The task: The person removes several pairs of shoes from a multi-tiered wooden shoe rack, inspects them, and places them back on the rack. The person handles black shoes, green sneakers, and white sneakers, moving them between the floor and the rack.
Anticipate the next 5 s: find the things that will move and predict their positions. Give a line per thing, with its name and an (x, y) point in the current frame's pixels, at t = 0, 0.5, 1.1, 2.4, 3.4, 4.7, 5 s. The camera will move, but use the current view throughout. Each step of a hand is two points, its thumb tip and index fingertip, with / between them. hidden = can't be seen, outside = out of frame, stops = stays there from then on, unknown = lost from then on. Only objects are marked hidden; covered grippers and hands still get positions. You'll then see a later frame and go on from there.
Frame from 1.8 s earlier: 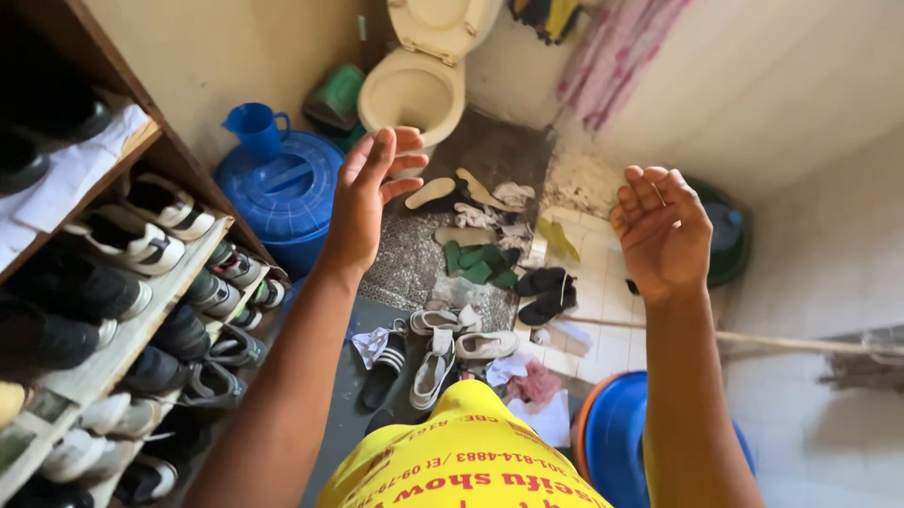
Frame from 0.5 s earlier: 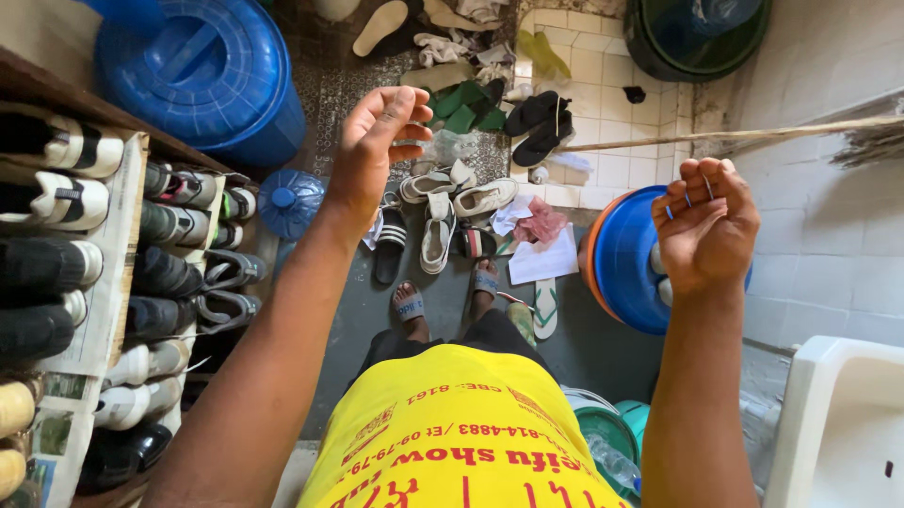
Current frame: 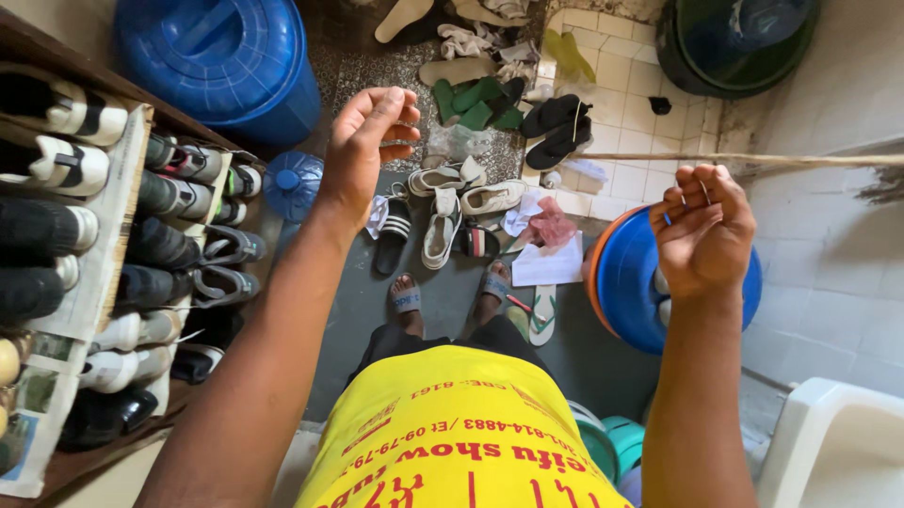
white sneaker with teal and orange accents: (442, 230) (442, 230) (442, 230) (452, 229) (471, 244) (448, 235) (459, 237)
left hand: (392, 98)/(408, 104) (428, 123)/(438, 125) (448, 202)/(449, 202) (457, 237)/(461, 231) (430, 204)/(428, 206) (425, 213)/(426, 213) (429, 215)/(430, 214)
right hand: (722, 176)/(708, 173) (714, 135)/(696, 133) (532, 178)/(529, 183) (460, 251)/(465, 238) (485, 250)/(497, 248) (447, 210)/(451, 207) (439, 271)/(439, 266)

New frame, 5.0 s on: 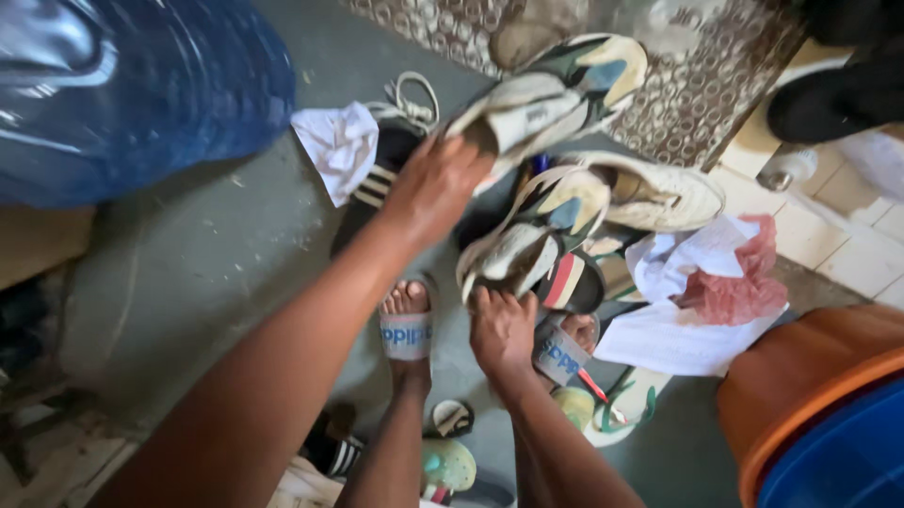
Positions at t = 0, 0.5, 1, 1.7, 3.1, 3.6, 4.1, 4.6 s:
white sneaker with teal and orange accents: (534, 233) (777, 373) hidden hidden hidden hidden hidden hidden
white sneaker with teal and orange accents: (544, 106) (600, 172) hidden hidden hidden hidden hidden hidden
left hand: (483, 175)/(485, 172) (447, 377)/(498, 317) unknown
right hand: (466, 297)/(470, 287) (563, 499)/(631, 383) unknown

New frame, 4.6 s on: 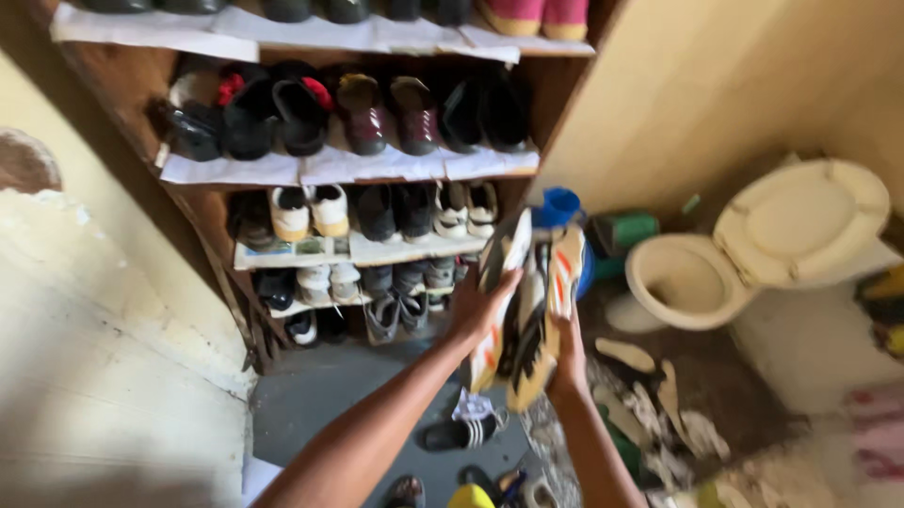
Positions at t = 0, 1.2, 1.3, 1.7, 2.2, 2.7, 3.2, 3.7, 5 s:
white sneaker with teal and orange accents: (548, 313) (564, 303) (553, 314) (531, 330) (505, 273) (482, 217) (474, 222) (491, 220) (491, 209)
white sneaker with teal and orange accents: (501, 299) (441, 307) (439, 301) (449, 290) (426, 323) (386, 302) (369, 303) (364, 304) (458, 226)
left hand: (515, 278)/(488, 267) (377, 284)/(428, 266) (373, 280)/(427, 258) (382, 271)/(426, 255) (364, 303)/(394, 299) (332, 298)/(368, 305) (320, 297)/(352, 307) (315, 300)/(344, 312) (390, 280)/(413, 302)
right hand: (555, 319)/(570, 286) (553, 339)/(551, 316) (557, 358)/(533, 321) (573, 327)/(528, 328) (541, 286)/(528, 287) (501, 193)/(498, 196) (500, 202)/(504, 218) (493, 200)/(509, 227) (472, 238)/(470, 245)

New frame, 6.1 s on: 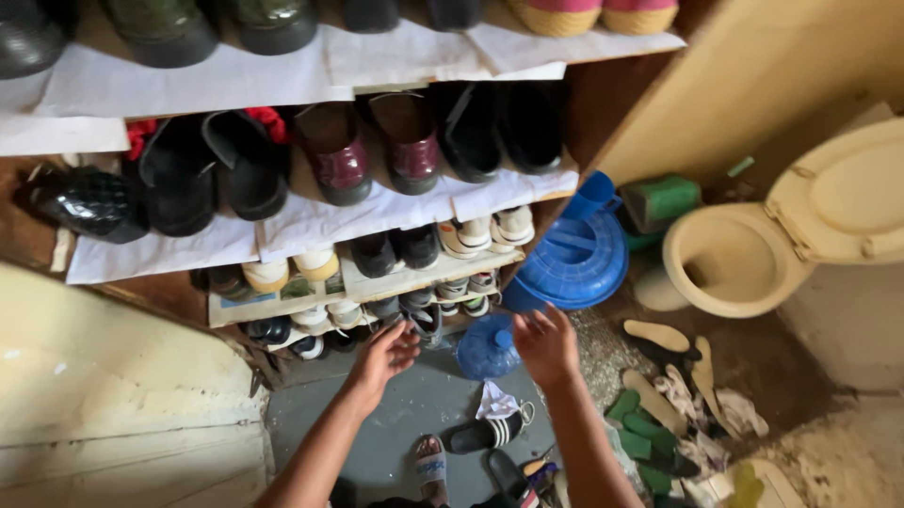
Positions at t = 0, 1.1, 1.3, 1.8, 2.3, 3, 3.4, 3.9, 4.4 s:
left hand: (400, 325)/(412, 329) (596, 330)/(631, 333) (642, 337)/(680, 345) (652, 287)/(691, 309) (664, 318)/(692, 349) (650, 357)/(666, 384) (643, 375)/(654, 399) (690, 431)/(700, 455) (706, 456)/(716, 473)
right hand: (552, 303)/(533, 307) outside outside outside outside outside outside outside outside

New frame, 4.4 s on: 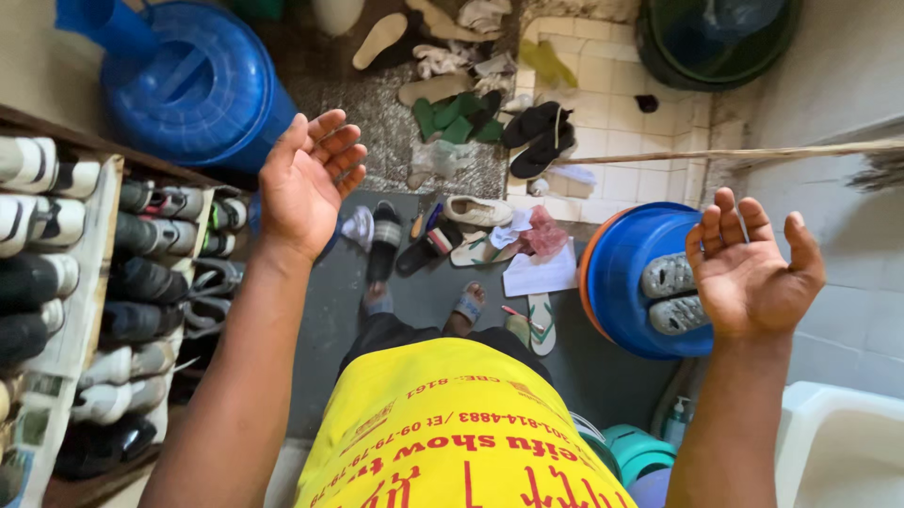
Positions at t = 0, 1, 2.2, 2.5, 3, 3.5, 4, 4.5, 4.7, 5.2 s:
bunch of white paper sheets: hidden (454, 443) (454, 443) (454, 443) (443, 450) (488, 398) (476, 304) (473, 304) (474, 304) (477, 326)
creased white paper: hidden hidden (374, 447) (374, 447) (374, 447) (374, 447) (392, 458) (371, 461) (423, 453) (467, 294)
left hand: (297, 122)/(337, 119) (421, 102)/(453, 130) (460, 356)/(460, 356) (453, 361)/(450, 359) (450, 367)/(446, 364) (449, 378)/(461, 363) (466, 273)/(469, 260) (462, 273)/(472, 261) (457, 275)/(471, 265) (461, 270)/(465, 269)
right hand: (797, 219)/(750, 204) outside (456, 478)/(457, 486) (413, 422)/(421, 468) (400, 430)/(408, 454) (438, 371)/(450, 368) (412, 445)/(409, 491) (389, 475)/(387, 484) (415, 448)/(419, 455) (472, 313)/(498, 317)

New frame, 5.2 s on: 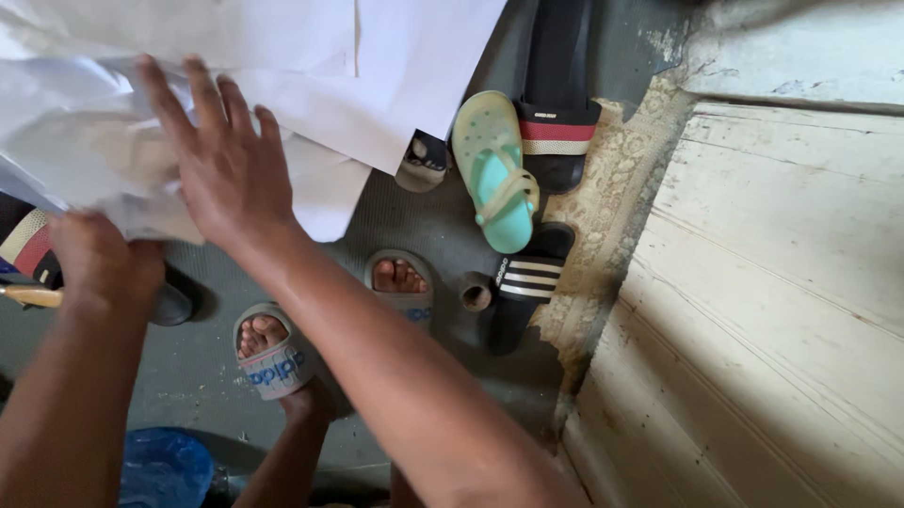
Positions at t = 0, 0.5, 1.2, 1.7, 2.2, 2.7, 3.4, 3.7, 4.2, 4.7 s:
bunch of white paper sheets: (282, 85) (323, 31) outside stops
creased white paper: (127, 148) (218, 134) (293, 150) stops
left hand: (80, 161)/(102, 136) (291, 220)/(292, 208) (203, 298)/(207, 283) outside unknown
right hand: (176, 135)/(137, 30) (483, 166)/(504, 148) (494, 198)/(478, 136) outside unknown

